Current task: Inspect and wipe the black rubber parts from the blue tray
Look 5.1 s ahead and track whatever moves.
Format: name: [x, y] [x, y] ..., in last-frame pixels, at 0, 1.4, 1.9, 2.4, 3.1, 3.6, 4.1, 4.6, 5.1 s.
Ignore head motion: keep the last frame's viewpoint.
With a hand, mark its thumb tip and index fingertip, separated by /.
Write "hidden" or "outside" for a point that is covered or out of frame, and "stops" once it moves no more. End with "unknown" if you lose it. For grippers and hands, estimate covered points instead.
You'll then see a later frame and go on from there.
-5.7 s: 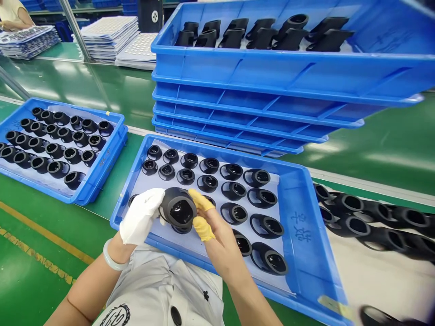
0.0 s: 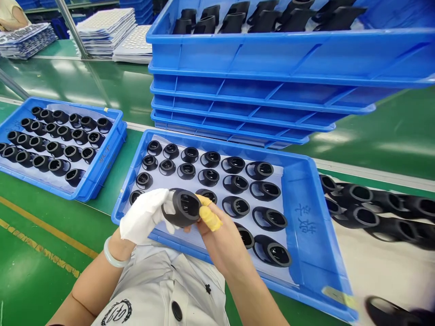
black rubber part: [181, 207] [179, 215] [181, 208] [184, 200] [175, 197] [161, 184] stops
black rubber part: [207, 197] [207, 197] [207, 197] [207, 197] [207, 197] [207, 197] [203, 197] [193, 198] [191, 200]
right hand: [198, 203]/[185, 203] [201, 214]/[191, 222] [201, 199]/[193, 206] [190, 202]/[195, 206] [176, 201]/[178, 188] [166, 191]/[164, 176] [204, 202]/[208, 192] [187, 207]/[195, 185] [201, 208]/[196, 190]

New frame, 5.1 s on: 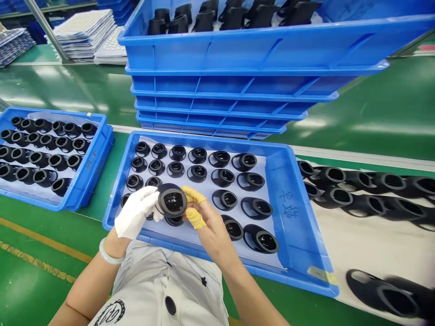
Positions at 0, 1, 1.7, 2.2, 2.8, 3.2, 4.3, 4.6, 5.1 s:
black rubber part: [171, 200] [163, 214] [172, 204] [168, 213] [155, 210] [157, 205] [178, 190] [173, 189] [173, 189]
black rubber part: [224, 199] [224, 199] [224, 199] [224, 199] [224, 199] [224, 199] [224, 199] [224, 199] [216, 195]
left hand: [161, 193]/[161, 203] [170, 212]/[165, 222] [159, 191]/[170, 201] [162, 205]/[168, 203] unknown
right hand: [184, 206]/[181, 188] [184, 212]/[171, 229] [172, 207]/[171, 224] [191, 209]/[178, 203] [180, 218]/[172, 226] [186, 203]/[174, 214] [180, 195]/[186, 184] [181, 196]/[186, 182] [211, 200]/[222, 189]

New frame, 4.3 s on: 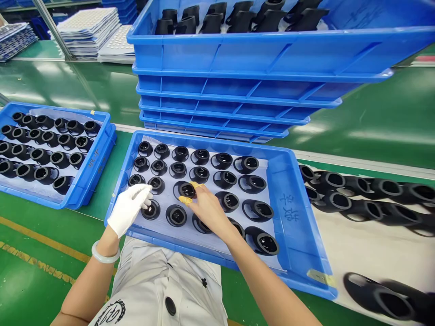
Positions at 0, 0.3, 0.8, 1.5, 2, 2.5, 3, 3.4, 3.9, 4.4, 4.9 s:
black rubber part: [228, 201] [228, 201] [221, 197] [190, 207] [189, 225] [196, 207] [196, 220] [211, 225] [197, 216] [200, 221] [196, 203]
left hand: [151, 189]/[152, 188] [153, 191]/[154, 190] [170, 197]/[172, 194] [173, 202]/[178, 194] [177, 207]/[180, 212] [168, 191]/[175, 199] [175, 205]/[177, 216] [175, 207]/[181, 206] [171, 198]/[173, 195] [180, 208]/[176, 224] [169, 193]/[170, 201]
right hand: [183, 196]/[189, 185] [183, 197]/[189, 183] [214, 201]/[225, 191] [191, 213]/[192, 190] [197, 229]/[189, 241] [193, 208]/[190, 219] [183, 216]/[183, 231] [210, 212]/[196, 208] [196, 221]/[190, 233] [204, 222]/[183, 230] [200, 202]/[195, 213]

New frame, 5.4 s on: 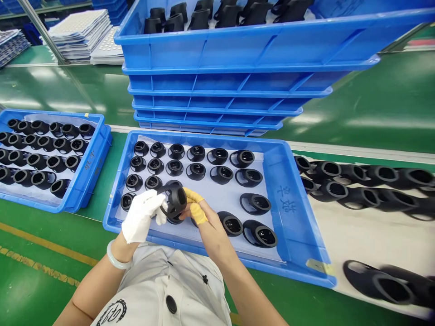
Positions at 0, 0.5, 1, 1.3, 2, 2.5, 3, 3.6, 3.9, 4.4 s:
black rubber part: [172, 199] [199, 191] [194, 191] stops
black rubber part: [255, 204] [255, 204] [252, 201] [251, 201] [172, 202] [170, 215] [177, 203] [185, 214] [185, 212] [178, 210]
left hand: [166, 195]/[166, 209] [158, 189]/[161, 193] [160, 191]/[163, 195] [166, 193]/[168, 198] [164, 194]/[171, 202] [166, 198]/[172, 196] [161, 192]/[166, 194] [175, 216]/[169, 224] [168, 206]/[170, 208] [161, 200]/[168, 198]
right hand: [187, 202]/[180, 192] [199, 196]/[204, 189] [230, 194]/[247, 187] [248, 200]/[263, 194] [201, 206]/[201, 187] [195, 216]/[186, 219] [187, 203]/[184, 213] [182, 209]/[181, 215] [198, 201]/[190, 200] [194, 204]/[184, 201]

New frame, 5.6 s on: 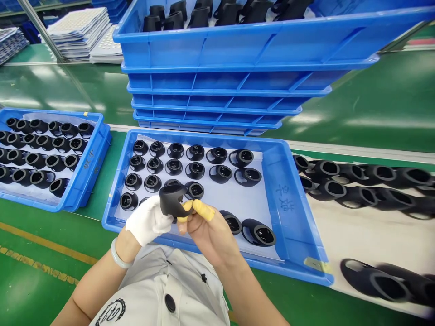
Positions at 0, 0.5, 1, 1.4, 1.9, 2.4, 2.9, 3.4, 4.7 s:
black rubber part: [175, 201] [180, 204] [228, 194] [219, 194] stops
black rubber part: [128, 200] [128, 200] [128, 200] [128, 200] [121, 203] [123, 191] [148, 201] [155, 204] [164, 210]
left hand: [167, 196]/[169, 210] [169, 194]/[167, 209] [141, 178]/[143, 180] [131, 176]/[134, 177] [123, 178]/[128, 178] [133, 186]/[138, 185] [148, 195]/[157, 200] unknown
right hand: [194, 200]/[182, 211] [177, 213]/[185, 190] [222, 200]/[234, 186] [214, 193]/[225, 181] [128, 205]/[129, 203] [146, 202]/[150, 176] [180, 200]/[178, 181] [180, 199]/[176, 215] [187, 204]/[178, 196]

